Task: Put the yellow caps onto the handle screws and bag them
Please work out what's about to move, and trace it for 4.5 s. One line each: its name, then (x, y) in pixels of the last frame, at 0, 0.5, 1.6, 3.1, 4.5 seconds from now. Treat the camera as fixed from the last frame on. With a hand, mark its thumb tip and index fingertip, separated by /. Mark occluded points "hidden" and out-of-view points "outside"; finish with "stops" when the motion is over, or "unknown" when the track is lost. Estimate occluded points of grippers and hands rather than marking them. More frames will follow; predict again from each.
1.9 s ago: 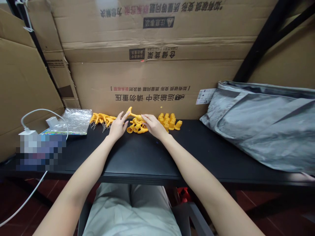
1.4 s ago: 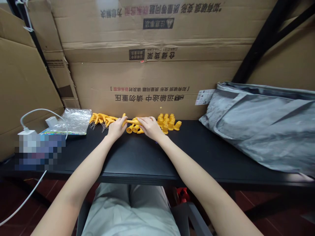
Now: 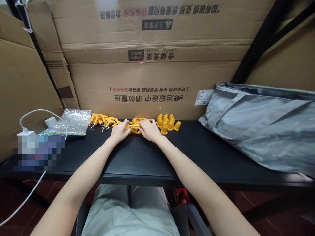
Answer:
yellow T-handle corkscrew: (128, 125) (128, 126) (126, 126) (125, 124) (100, 116)
yellow plastic cap: (139, 125) (140, 125) (144, 122) (178, 124) (177, 125)
left hand: (129, 128)/(130, 123) (130, 129)/(130, 124) (129, 128)/(128, 124) (126, 126)/(126, 123) (104, 122)/(107, 117)
right hand: (139, 127)/(138, 123) (141, 126)/(139, 124) (146, 124)/(143, 121) (178, 124)/(177, 121) (146, 127)/(143, 128)

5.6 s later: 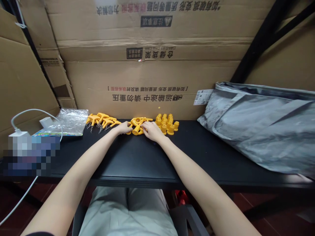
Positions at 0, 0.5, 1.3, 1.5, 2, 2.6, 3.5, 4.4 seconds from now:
yellow T-handle corkscrew: (132, 123) (123, 119) (118, 119) (124, 122) (122, 121) (120, 120) (125, 124) (123, 122)
yellow plastic cap: (128, 131) (127, 115) (125, 117) (133, 122) (134, 122) (136, 122) (138, 124) (159, 114)
left hand: (132, 129)/(130, 127) (129, 117)/(128, 113) (126, 118)/(123, 113) (130, 125)/(134, 119) (126, 123)/(130, 121) (122, 123)/(123, 117) (125, 126)/(127, 120) (124, 124)/(122, 122)
right hand: (143, 128)/(140, 128) (141, 131)/(138, 129) (138, 129)/(136, 126) (135, 128)/(134, 118) (137, 124)/(136, 120) (140, 126)/(137, 120) (139, 126)/(136, 123) (156, 114)/(157, 109)

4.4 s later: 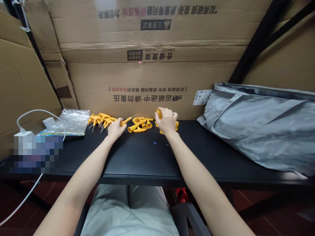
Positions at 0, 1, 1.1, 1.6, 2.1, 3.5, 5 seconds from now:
yellow T-handle corkscrew: (124, 122) (115, 118) (114, 119) (111, 115) hidden (106, 117) (106, 117)
yellow plastic cap: (159, 113) (177, 130) (177, 130) (177, 129) (167, 118) (177, 129) (177, 129)
yellow T-handle corkscrew: (142, 122) (142, 122) (142, 122) (142, 122) (142, 122) (142, 122) (134, 119)
yellow plastic cap: (131, 129) (131, 129) (131, 129) (131, 129) (131, 129) (131, 129) (144, 121)
left hand: (125, 124)/(123, 122) (116, 121)/(118, 116) stops
right hand: (157, 114)/(157, 109) (178, 128)/(178, 125) (178, 128)/(178, 125) (176, 125)/(178, 124) (166, 115)/(164, 114) (141, 133)/(136, 128) (141, 121)/(141, 120)

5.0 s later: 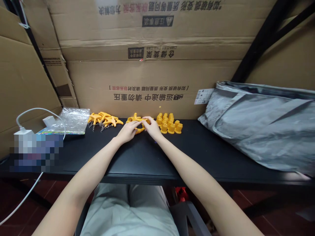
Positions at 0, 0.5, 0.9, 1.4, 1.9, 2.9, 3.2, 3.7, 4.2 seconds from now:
yellow T-handle corkscrew: (135, 118) (126, 118) (123, 115) (127, 118) (128, 122) (129, 125) (129, 125) (122, 118) (115, 117)
yellow plastic cap: (145, 121) (139, 121) (139, 120) (142, 121) (140, 122) (141, 124) (143, 125) (160, 117) (157, 125)
left hand: (136, 129)/(142, 122) (128, 122)/(129, 114) (125, 119)/(128, 110) (128, 122)/(130, 115) (130, 125)/(130, 118) (130, 127)/(130, 120) (130, 127)/(130, 121) (122, 122)/(123, 121) (120, 121)/(119, 117)
right hand: (142, 120)/(141, 119) (140, 124)/(137, 119) (139, 123)/(137, 117) (142, 124)/(141, 120) (141, 125)/(138, 121) (141, 126)/(139, 123) (144, 127)/(141, 124) (157, 116)/(158, 116) (157, 121)/(155, 122)

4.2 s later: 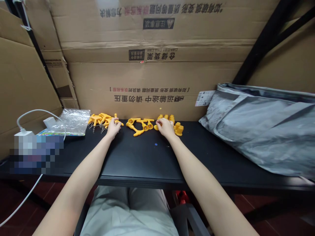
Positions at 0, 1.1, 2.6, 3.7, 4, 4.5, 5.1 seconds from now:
yellow T-handle corkscrew: (116, 119) (104, 116) hidden hidden hidden hidden hidden
yellow T-handle corkscrew: (141, 121) (141, 121) (133, 114) (128, 125) (128, 126) (127, 125) (120, 119)
yellow plastic cap: (131, 121) (131, 121) (143, 121) (139, 125) (140, 126) (143, 125) (147, 123)
left hand: (121, 123)/(119, 119) (114, 120)/(109, 115) (141, 126)/(141, 125) (129, 127)/(129, 123) (129, 128)/(129, 124) (128, 127)/(128, 123) (121, 122)/(123, 119)
right hand: (158, 123)/(155, 124) (154, 125)/(150, 123) (143, 117)/(140, 117) (142, 125)/(138, 123) (140, 127)/(138, 124) (144, 127)/(141, 124) (145, 125)/(144, 122)

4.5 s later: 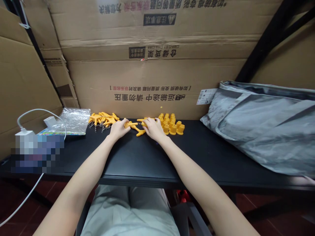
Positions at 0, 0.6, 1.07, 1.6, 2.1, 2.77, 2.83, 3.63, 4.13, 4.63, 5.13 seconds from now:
yellow T-handle corkscrew: (127, 124) (120, 118) (110, 111) (101, 117) (103, 117) (104, 116) stops
yellow plastic cap: (144, 124) (147, 122) (153, 116) (159, 117) (160, 122) (158, 122) (157, 122) hidden hidden hidden hidden
yellow T-handle corkscrew: (141, 132) (141, 132) (141, 132) (141, 132) (141, 132) (141, 132) (141, 132) (121, 126) (125, 120) (126, 123) (126, 123)
yellow plastic cap: (131, 125) (131, 125) (131, 125) (131, 125) (131, 125) (131, 125) (131, 125) (132, 126) (138, 122) stops
left hand: (129, 126)/(128, 122) (121, 122)/(123, 118) (114, 114)/(113, 110) (106, 119)/(105, 117) (112, 119)/(106, 116) (110, 116)/(107, 115) (110, 116)/(109, 114) (126, 131)/(128, 126) (129, 122)/(131, 117) (127, 125)/(128, 119) (128, 125)/(128, 119)
right hand: (144, 126)/(142, 123) (146, 124)/(144, 121) (150, 117)/(151, 116) (157, 118)/(158, 116) (157, 126)/(158, 124) (156, 123)/(156, 121) (154, 122)/(154, 121) (140, 126)/(139, 124) stops

